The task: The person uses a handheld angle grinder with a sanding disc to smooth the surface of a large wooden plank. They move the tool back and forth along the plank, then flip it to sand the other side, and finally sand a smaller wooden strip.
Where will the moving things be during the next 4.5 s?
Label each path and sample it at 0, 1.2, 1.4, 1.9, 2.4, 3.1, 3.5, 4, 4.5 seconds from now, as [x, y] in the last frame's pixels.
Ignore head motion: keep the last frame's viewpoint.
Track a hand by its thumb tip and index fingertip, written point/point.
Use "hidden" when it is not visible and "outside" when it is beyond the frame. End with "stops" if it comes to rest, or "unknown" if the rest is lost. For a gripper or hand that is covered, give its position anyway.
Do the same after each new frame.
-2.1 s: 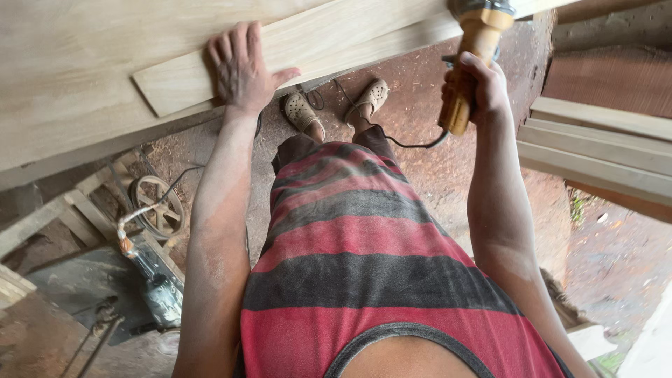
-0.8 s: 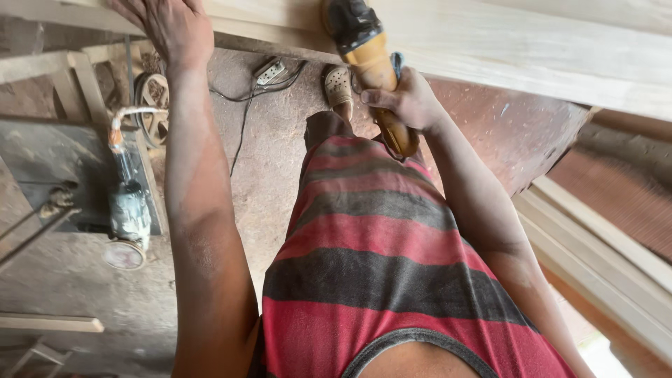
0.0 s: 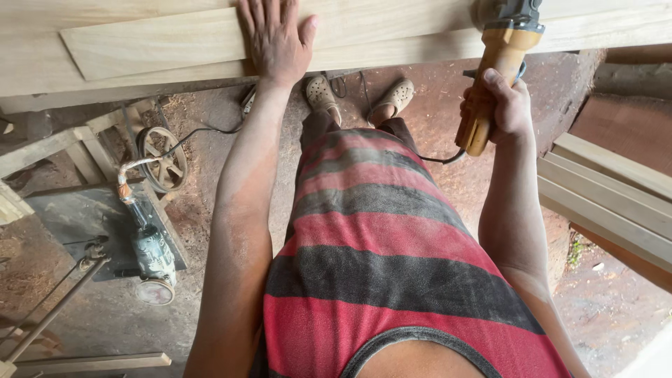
yellow angle grinder: [500, 63] [610, 72] [661, 83] [654, 84] outside [646, 83] outside [581, 95] [608, 114]
narrow pale wooden plank: [341, 21] [432, 45] [439, 42] [450, 42] [456, 42] [456, 41] [439, 33] [454, 36] [476, 55]
left hand: [311, 21]/outside [456, 14]/outside [444, 13]/outside [434, 17]/outside [438, 19]/outside [438, 16]/outside [450, 30]/outside [452, 67]/outside [474, 76]/[499, 22]
right hand: [485, 75]/[480, 72] [596, 77]/[588, 79] [658, 77]/[641, 79] [637, 95]/[625, 95] outside/[665, 90] [632, 93]/[625, 89] outside [568, 109]/[560, 106] [594, 129]/[585, 122]

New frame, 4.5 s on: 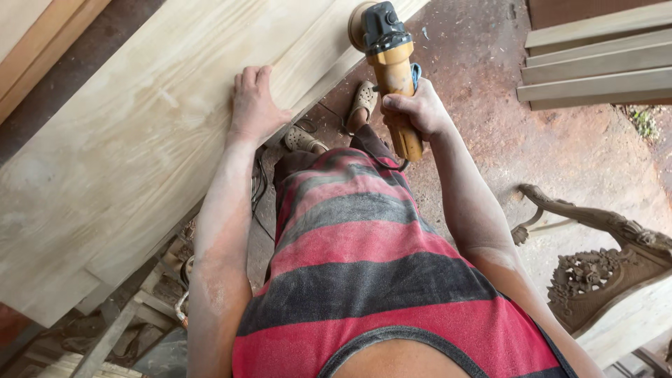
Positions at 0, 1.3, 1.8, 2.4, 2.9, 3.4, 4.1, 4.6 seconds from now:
yellow angle grinder: [394, 78] [230, 133] [232, 115] [203, 128] [265, 83] [250, 98] [249, 106] [215, 121]
narrow pale wooden plank: [273, 97] [162, 144] [161, 139] [160, 133] [157, 130] [157, 133] [140, 142] [143, 137]
left hand: [286, 110]/[268, 65] [102, 164]/[70, 164] unknown
right hand: [387, 99]/[388, 92] [240, 159]/[243, 146] [230, 134]/[241, 127] [199, 146]/[211, 139] [257, 97]/[266, 96] [242, 112]/[251, 111] [244, 122]/[253, 122] [214, 134]/[224, 131]

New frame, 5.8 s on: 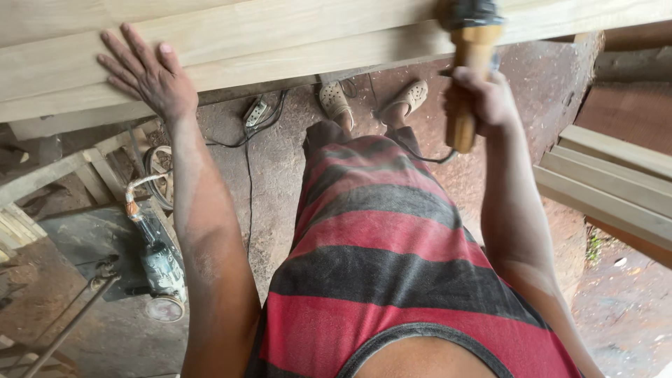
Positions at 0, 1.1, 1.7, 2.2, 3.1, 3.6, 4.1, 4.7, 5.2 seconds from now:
yellow angle grinder: [470, 61] [514, 48] [549, 66] [564, 52] [577, 53] [536, 37] [619, 38] [595, 19] [642, 14]
narrow pale wooden plank: [304, 25] [352, 26] [356, 28] [377, 27] [384, 22] [379, 25] [376, 25] [376, 21] [366, 18]
left hand: [161, 40]/[125, 22] [301, 9]/outside outside outside outside outside outside outside outside
right hand: [454, 70]/[448, 71] [498, 57]/[490, 61] [530, 80]/[530, 67] [544, 70]/[537, 61] [561, 67]/[553, 65] [519, 54]/[518, 54] [605, 42]/[594, 45] [586, 24]/[582, 22] [635, 12]/[622, 16]

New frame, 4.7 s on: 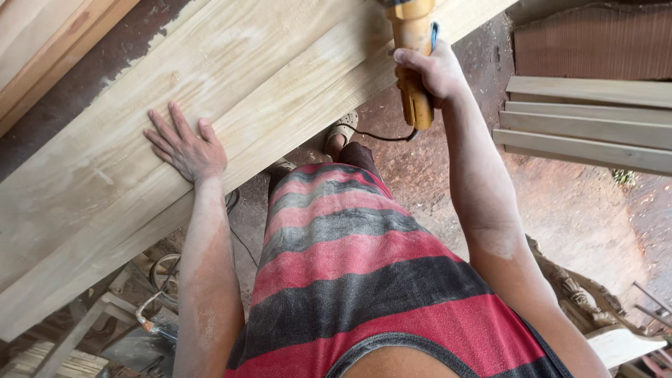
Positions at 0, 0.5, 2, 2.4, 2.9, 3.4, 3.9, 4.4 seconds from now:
yellow angle grinder: [412, 40] [450, 15] [423, 57] [480, 30] [316, 110] [392, 56] [324, 119] [401, 70]
right hand: [404, 51]/[406, 43] [439, 20]/[438, 21] [411, 74]/[413, 70] [473, 16]/[471, 17] [318, 134]/[325, 123] [378, 74]/[380, 71] [323, 143]/[328, 129] [389, 84]/[388, 80]

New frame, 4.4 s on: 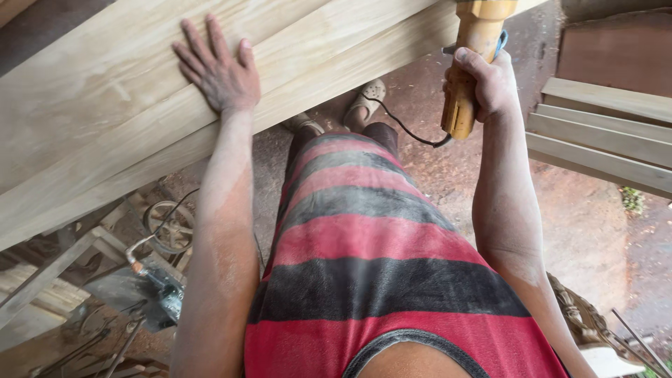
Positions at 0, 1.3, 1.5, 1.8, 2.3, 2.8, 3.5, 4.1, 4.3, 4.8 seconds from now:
yellow angle grinder: [475, 44] [342, 72] [371, 54] [428, 31] [326, 67] [439, 12] [377, 55] [337, 75] [361, 59] [344, 67]
narrow pale wooden plank: [268, 65] [249, 70] [249, 71] [255, 66] [245, 70] [243, 64] [266, 49] [257, 53] [250, 49] [230, 60]
left hand: [243, 39]/[206, 13] [207, 53]/[171, 31] [206, 55]/[169, 31] [208, 57]/[172, 31] [201, 57]/[177, 32] [205, 53]/[172, 29] [199, 69]/[159, 45] [185, 79]/[157, 61] [182, 79]/[155, 59] [188, 80]/[160, 56]
right hand: [459, 57]/[455, 53] [339, 94]/[346, 85] [360, 74]/[362, 70] [418, 35]/[415, 40] [322, 86]/[326, 81] [429, 11]/[426, 17] [364, 73]/[368, 70] [338, 93]/[342, 87] [354, 77]/[360, 76] [337, 88]/[342, 83]

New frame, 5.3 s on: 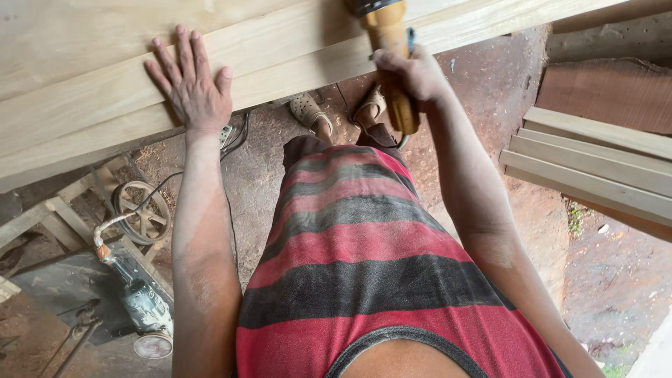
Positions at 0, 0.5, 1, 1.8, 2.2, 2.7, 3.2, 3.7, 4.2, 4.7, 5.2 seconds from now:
yellow angle grinder: [388, 46] [507, 44] [465, 53] [570, 49] [612, 64] [514, 93] [371, 80] [490, 58] [600, 52] [633, 51] [418, 67]
narrow pale wooden plank: [273, 42] [291, 40] [331, 37] [324, 43] [317, 36] [259, 36] [272, 32] [282, 32] [302, 40] [301, 38] [261, 38]
left hand: [223, 66]/[192, 30] [235, 71]/[190, 33] [346, 76]/[311, 23] [317, 77]/[289, 20] [310, 71]/[300, 3] [262, 51]/[240, 29] [272, 37]/[258, 32] [273, 40]/[258, 36] [259, 55]/[241, 57] [258, 59]/[242, 56] [263, 40]/[242, 6]
right hand: [378, 53]/[380, 58] [500, 40]/[486, 46] [454, 65]/[454, 71] [571, 42]/[557, 47] [600, 67]/[587, 57] [496, 119]/[488, 96] [370, 111]/[369, 94] [472, 76]/[473, 72] [586, 60]/[581, 54] [628, 47]/[616, 39] [414, 99]/[412, 83]

